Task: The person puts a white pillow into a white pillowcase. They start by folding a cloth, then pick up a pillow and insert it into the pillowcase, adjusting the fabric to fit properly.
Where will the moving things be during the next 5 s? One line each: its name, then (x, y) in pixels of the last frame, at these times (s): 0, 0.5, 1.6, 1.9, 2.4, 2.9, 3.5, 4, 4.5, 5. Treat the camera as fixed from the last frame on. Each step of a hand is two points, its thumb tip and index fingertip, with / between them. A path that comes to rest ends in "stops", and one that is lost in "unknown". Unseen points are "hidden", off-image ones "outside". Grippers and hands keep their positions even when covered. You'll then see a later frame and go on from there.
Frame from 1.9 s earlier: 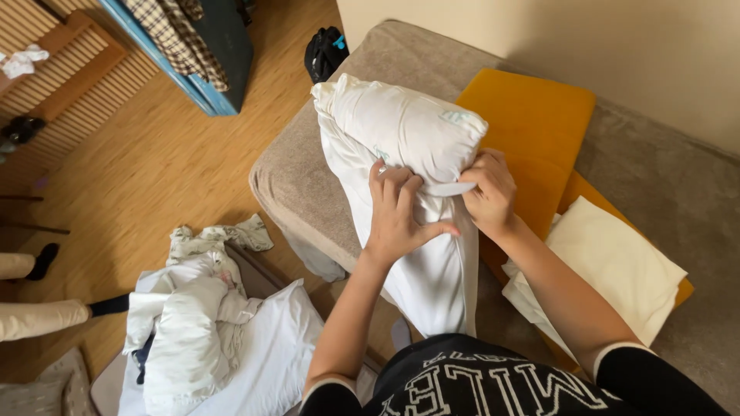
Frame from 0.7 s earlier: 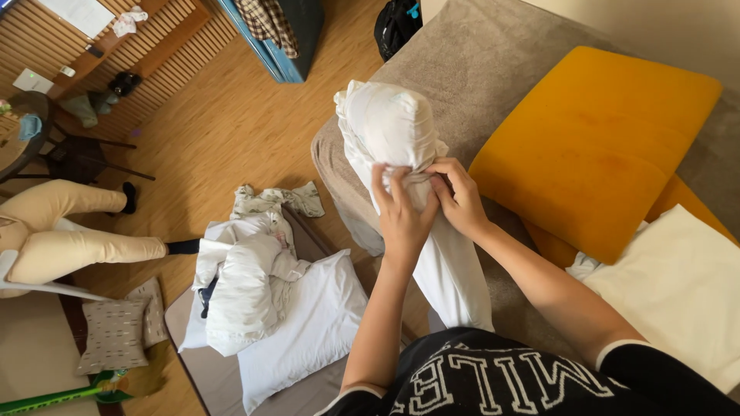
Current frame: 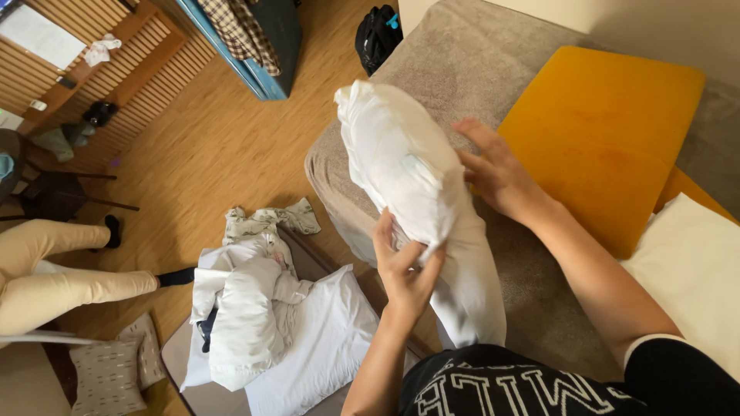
white pillow with teal logos: (399, 162) (505, 138) (616, 175) (596, 181) (582, 196) (601, 197) (607, 206) (585, 205) (557, 221) (544, 237)
plain white pillowcase: (462, 266) (498, 269) (579, 255) (585, 265) (573, 285) (577, 296) (566, 291) (586, 296) (540, 300) (538, 315)
left hand: (443, 245)/(426, 259) (480, 250)/(460, 255) (494, 178)/(504, 142) (521, 207)/(526, 181) (512, 222)/(499, 208) (615, 268)/(603, 248) (604, 267)/(588, 260) (587, 281)/(558, 270) (674, 324)/(644, 297) (711, 318)/(681, 317)
right hand: (457, 174)/(454, 155) (580, 162)/(573, 180) (532, 167)/(527, 174) (514, 197)/(510, 190) (670, 256)/(718, 229) (692, 250)/(674, 263) (654, 276)/(667, 281) (694, 286)/outside (686, 300)/(730, 256) (705, 291)/(707, 290)

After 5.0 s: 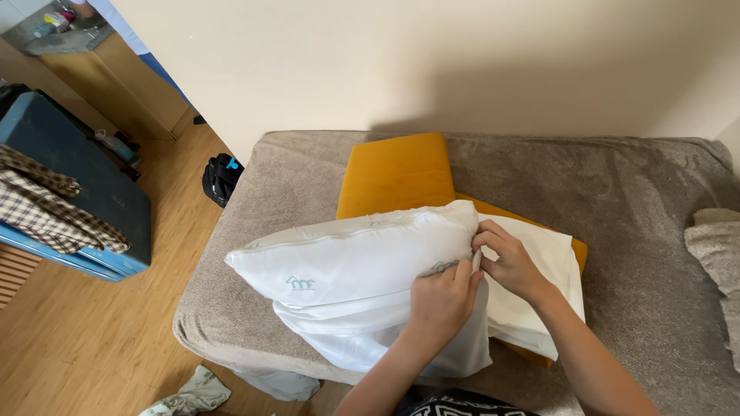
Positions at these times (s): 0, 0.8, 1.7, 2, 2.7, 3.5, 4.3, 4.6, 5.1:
white pillow with teal logos: (364, 266) (374, 251) (366, 226) (373, 232) (373, 235) (402, 241) (376, 245) (384, 246) (363, 258)
plain white pillowcase: (387, 329) (385, 323) (381, 303) (378, 314) (385, 307) (402, 315) (378, 321) (393, 323) (397, 324)
left hand: (478, 270)/(463, 279) (473, 277)/(462, 273) (395, 275)/(385, 270) (369, 282)/(358, 270) (321, 267)/(279, 248) (324, 279)/(328, 265) (370, 295)/(360, 279) (401, 297)/(405, 292) (353, 291)/(358, 289)
right hand: (480, 253)/(474, 252) (474, 263)/(477, 253) (400, 275)/(400, 260) (396, 274)/(393, 276) (335, 292)/(338, 279) (328, 296)/(327, 285) (398, 290)/(405, 290) (433, 293)/(447, 282) (447, 268)/(443, 271)

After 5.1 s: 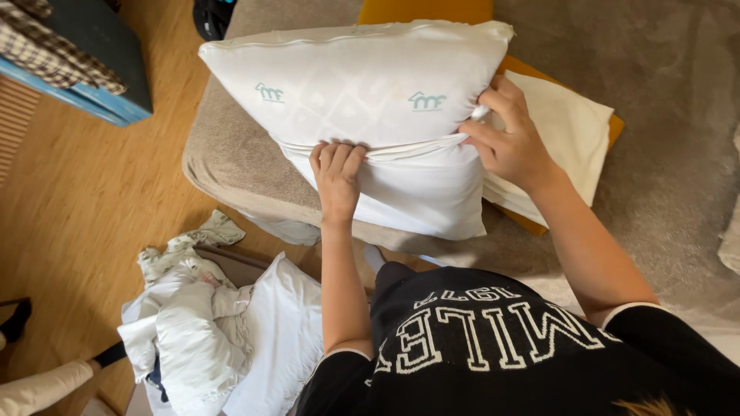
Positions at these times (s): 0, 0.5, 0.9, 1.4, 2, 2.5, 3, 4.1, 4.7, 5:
white pillow with teal logos: (370, 110) (276, 122) (245, 131) (256, 123) (246, 160) (245, 175) (231, 180) (236, 172) (220, 167) (222, 173)
plain white pillowcase: (405, 185) (373, 216) (348, 211) (356, 208) (361, 221) (360, 224) (348, 219) (343, 221) (332, 215) (337, 219)
left hand: (359, 149)/(365, 148) (375, 166)/(322, 145) (322, 173)/(278, 160) (315, 159)/(284, 147) (346, 198)/(285, 179) (324, 195)/(300, 190) (327, 203)/(289, 202) (319, 206)/(292, 209) (310, 205)/(273, 198) (298, 204)/(274, 207)
right hand: (470, 124)/(465, 126) (338, 140)/(336, 127) (309, 115)/(297, 117) (323, 158)/(329, 155) (334, 188)/(311, 156) (335, 181)/(301, 167) (309, 174)/(312, 170) (317, 185)/(318, 181) (303, 164)/(277, 152) (298, 178)/(275, 165)

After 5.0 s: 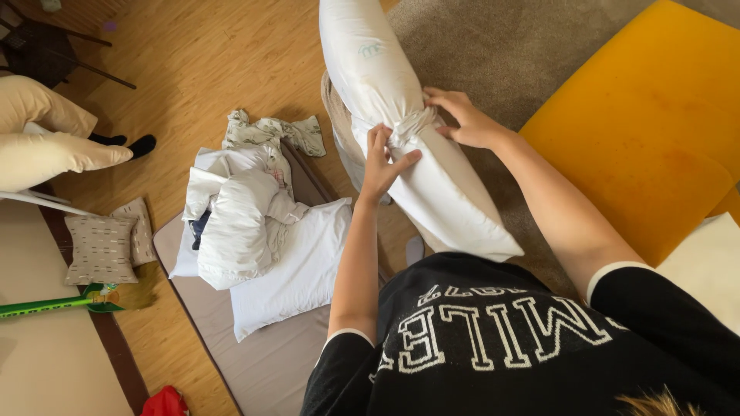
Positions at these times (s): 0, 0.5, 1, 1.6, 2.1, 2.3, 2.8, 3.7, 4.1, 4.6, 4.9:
white pillow with teal logos: (379, 81) (379, 82) (392, 77) (380, 89) (368, 104) (388, 98) (367, 100) (532, 25) outside outside (591, 3)
plain white pillowcase: (442, 191) (437, 200) (438, 190) (437, 193) (453, 192) (442, 189) (427, 181) (574, 205) (651, 195) (561, 165) (550, 170)
left hand: (422, 154)/(396, 141) (419, 160)/(400, 124) (421, 148)/(411, 147) (379, 175)/(375, 171) (401, 181)/(403, 170) (387, 194)/(382, 179) (415, 161)/(393, 151) (464, 94)/(461, 76) outside (632, 107)/(613, 49) (591, 126)/(569, 54)
right hand: (436, 131)/(426, 106) (423, 148)/(416, 135) (432, 146)/(420, 130) (445, 100)/(440, 103) (414, 141)/(421, 146) (449, 138)/(442, 128) (462, 97)/(459, 103) (606, 145)/(677, 60) outside (636, 65)/(657, 52) (589, 99)/(602, 80)

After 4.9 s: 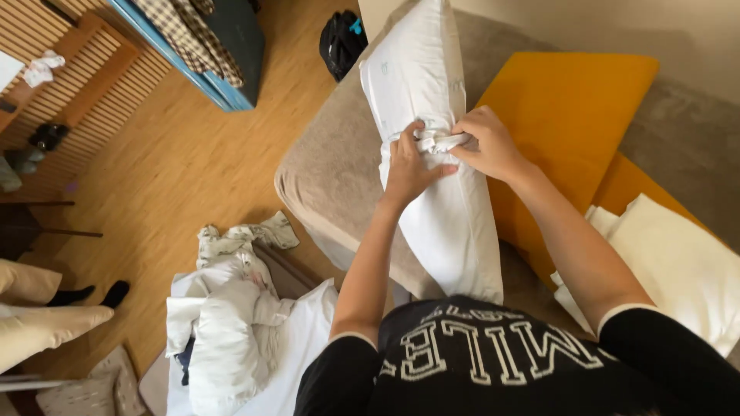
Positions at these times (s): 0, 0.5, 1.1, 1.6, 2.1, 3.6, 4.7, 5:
white pillow with teal logos: (419, 92) (419, 107) (391, 120) (404, 126) (383, 136) (399, 142) (399, 135) (419, 139)
plain white pillowcase: (449, 220) (455, 228) (453, 229) (453, 239) (438, 237) (441, 236) (435, 214) (458, 226)
left hand: (461, 177)/(421, 129) (446, 187)/(434, 162) (449, 210)/(426, 175) (450, 248)/(432, 180) (423, 220)/(415, 209) (443, 221)/(428, 204) (419, 196)/(414, 184) (447, 214)/(442, 194)
right hand: (454, 155)/(455, 140) (453, 176)/(458, 162) (453, 210)/(440, 155) (445, 200)/(455, 189) (444, 243)/(435, 196) (434, 218)/(444, 201) (461, 236)/(450, 191) (459, 219)/(452, 193)

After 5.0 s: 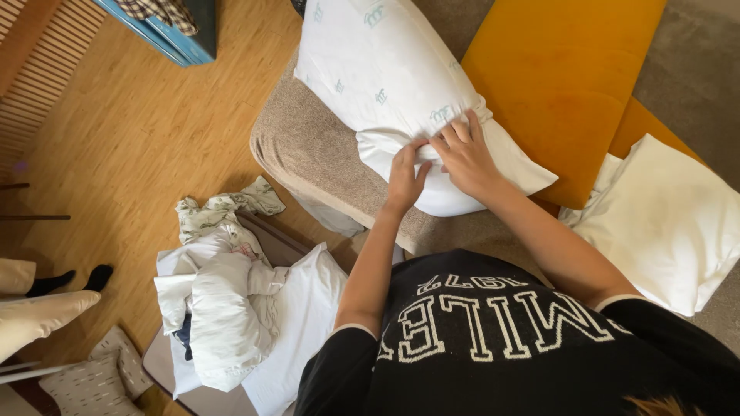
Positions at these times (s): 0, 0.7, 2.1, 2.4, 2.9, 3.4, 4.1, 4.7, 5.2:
white pillow with teal logos: (393, 81) (398, 81) outside outside outside outside outside outside outside
plain white pillowcase: (445, 173) (461, 189) (545, 105) (561, 134) (582, 156) (597, 165) (580, 128) (582, 105) (573, 98)
left hand: (432, 161)/(424, 141) (426, 138)/(431, 125) (498, 29)/outside (521, 36)/(506, 0) (560, 130)/(539, 23) (568, 143)/(561, 57) (554, 107)/(538, 36) (581, 175)/(545, 37) (553, 126)/(511, 49)
right hand: (446, 166)/(435, 138) (444, 161)/(456, 116) (572, 4)/outside (529, 34)/outside (555, 74)/(577, 14) (567, 113)/(597, 32) (620, 183)/(594, 68) (573, 117)/(600, 16) (614, 173)/(604, 59)

